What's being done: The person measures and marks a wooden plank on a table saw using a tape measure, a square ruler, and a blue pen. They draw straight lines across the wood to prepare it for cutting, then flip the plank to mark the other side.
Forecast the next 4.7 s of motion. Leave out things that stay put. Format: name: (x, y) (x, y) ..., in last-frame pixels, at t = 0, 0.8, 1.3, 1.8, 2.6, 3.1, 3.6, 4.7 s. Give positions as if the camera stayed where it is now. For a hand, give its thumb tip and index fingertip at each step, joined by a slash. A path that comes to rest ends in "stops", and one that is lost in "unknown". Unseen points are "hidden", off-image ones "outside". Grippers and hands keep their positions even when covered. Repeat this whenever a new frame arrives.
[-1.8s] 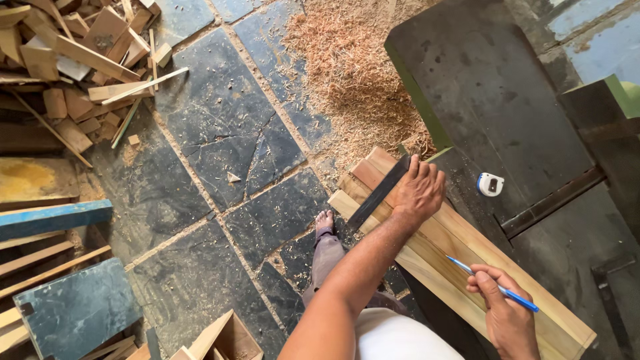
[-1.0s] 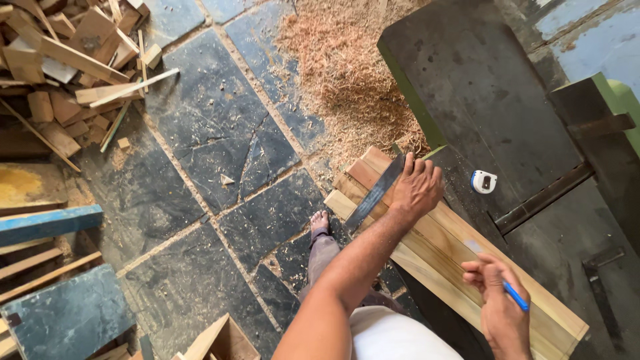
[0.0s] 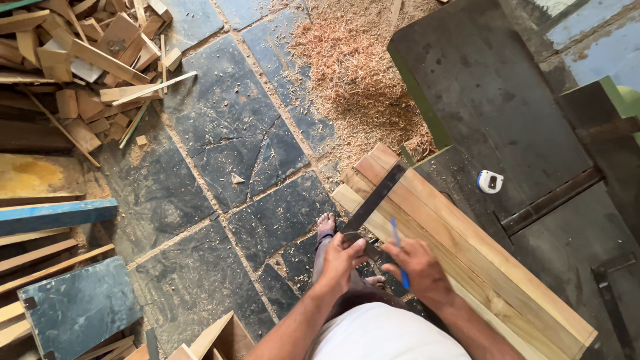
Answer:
black metal try square: (368, 207) (366, 202) (365, 200) (365, 201) (456, 263) outside outside outside
blue pen: (400, 254) (385, 249) (386, 249) (386, 248) (454, 270) (564, 355) outside (587, 327)
left hand: (362, 241)/(359, 237) (363, 229)/(365, 229) (363, 229)/(364, 230) (363, 229)/(364, 229) (392, 264)/(394, 262) (446, 273)/(441, 286) (466, 330)/(470, 326) (473, 330)/(466, 316)
right hand: (384, 268)/(385, 246) (375, 259)/(376, 245) (375, 258)/(377, 245) (375, 257)/(376, 244) (428, 280)/(443, 256) (540, 334)/(559, 330) (629, 359)/outside (588, 336)/(596, 334)

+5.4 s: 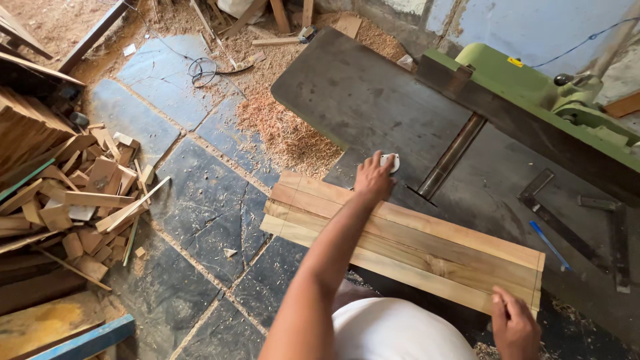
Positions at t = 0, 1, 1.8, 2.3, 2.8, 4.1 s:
blue pen: (549, 245) (549, 245) (549, 245) (554, 253) (620, 295) (547, 264)
white tape measure: (390, 163) (411, 286) (340, 282) (349, 259) (366, 254) (401, 209)
left hand: (394, 181)/(393, 153) (410, 289)/(419, 284) (338, 286)/(340, 285) (355, 262)/(356, 259) (377, 257)/(377, 254) (413, 214)/(413, 212)
right hand: (497, 297)/(498, 288) (424, 290)/(418, 279) (484, 304)/(478, 291) (563, 270)/(565, 258) (597, 277)/(596, 279) (529, 257)/(530, 250)

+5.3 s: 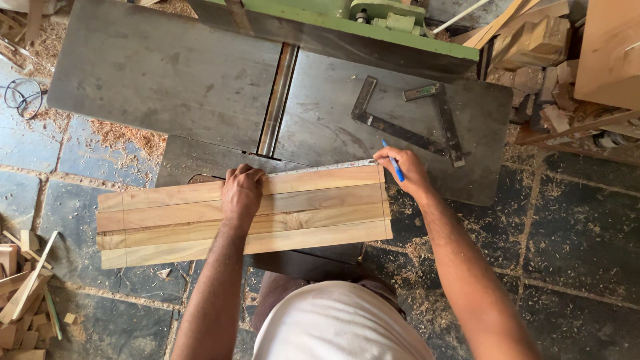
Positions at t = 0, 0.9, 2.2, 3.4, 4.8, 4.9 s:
blue pen: (393, 161) (392, 163) (405, 184) (376, 184) (398, 184) (386, 182)
right hand: (378, 160)/(377, 157) (378, 162)/(376, 158) (388, 177)/(385, 173) (363, 176)/(365, 172) (381, 176)/(381, 169) (369, 176)/(370, 172)

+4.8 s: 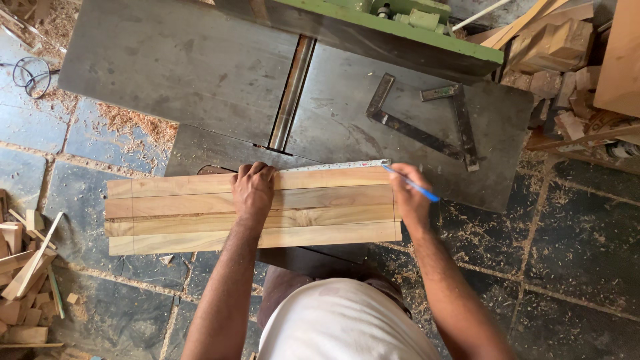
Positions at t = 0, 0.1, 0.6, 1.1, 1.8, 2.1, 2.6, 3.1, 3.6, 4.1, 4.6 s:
blue pen: (412, 184) (400, 182) (395, 184) (395, 183) (395, 183) (416, 181) (407, 166) (410, 163) stops
right hand: (393, 175)/(394, 168) (381, 175)/(382, 171) (378, 174)/(379, 171) (378, 173)/(379, 171) (377, 173)/(378, 171) (393, 167)/(392, 164) (389, 161)/(387, 155) stops

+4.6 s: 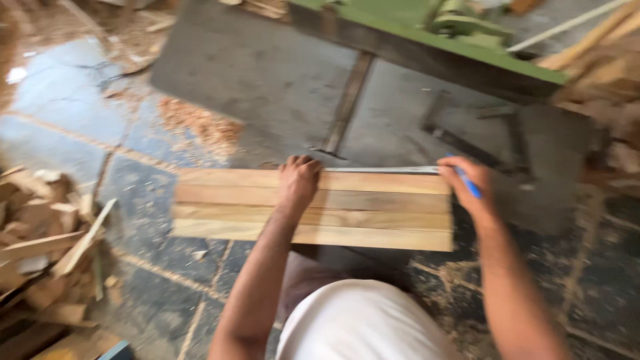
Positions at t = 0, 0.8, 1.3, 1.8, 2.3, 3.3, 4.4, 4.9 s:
blue pen: (465, 181) (253, 172) (231, 170) (233, 171) (230, 171) (245, 183) (229, 172) (231, 173)
white tape measure: (312, 169) (179, 162) (179, 163) (183, 163) (185, 163) (192, 165) (186, 163) (187, 163)
left hand: (319, 169)/(321, 166) (189, 163)/(189, 152) (189, 162)/(192, 164) stops
right hand: (441, 171)/(441, 165) (239, 164)/(243, 161) (217, 162)/(221, 160) (219, 164)/(223, 162) (216, 163)/(220, 162) (228, 174)/(236, 169) (213, 164)/(220, 161) (214, 164)/(222, 161)

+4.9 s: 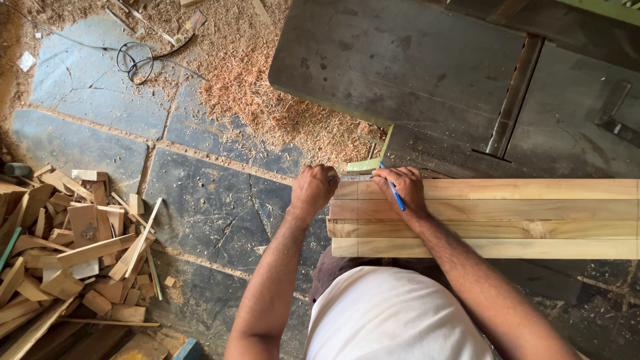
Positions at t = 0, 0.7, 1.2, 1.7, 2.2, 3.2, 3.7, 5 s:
blue pen: (393, 188) (395, 187) (394, 186) (396, 186) (401, 184) (417, 197) (412, 198) (427, 181)
right hand: (374, 179)/(375, 174) (377, 178)/(377, 174) (377, 177)/(376, 175) (380, 178)/(379, 173) (385, 176)/(384, 172) (395, 187)/(398, 185) (392, 187)/(396, 184) (405, 176)/(406, 173)

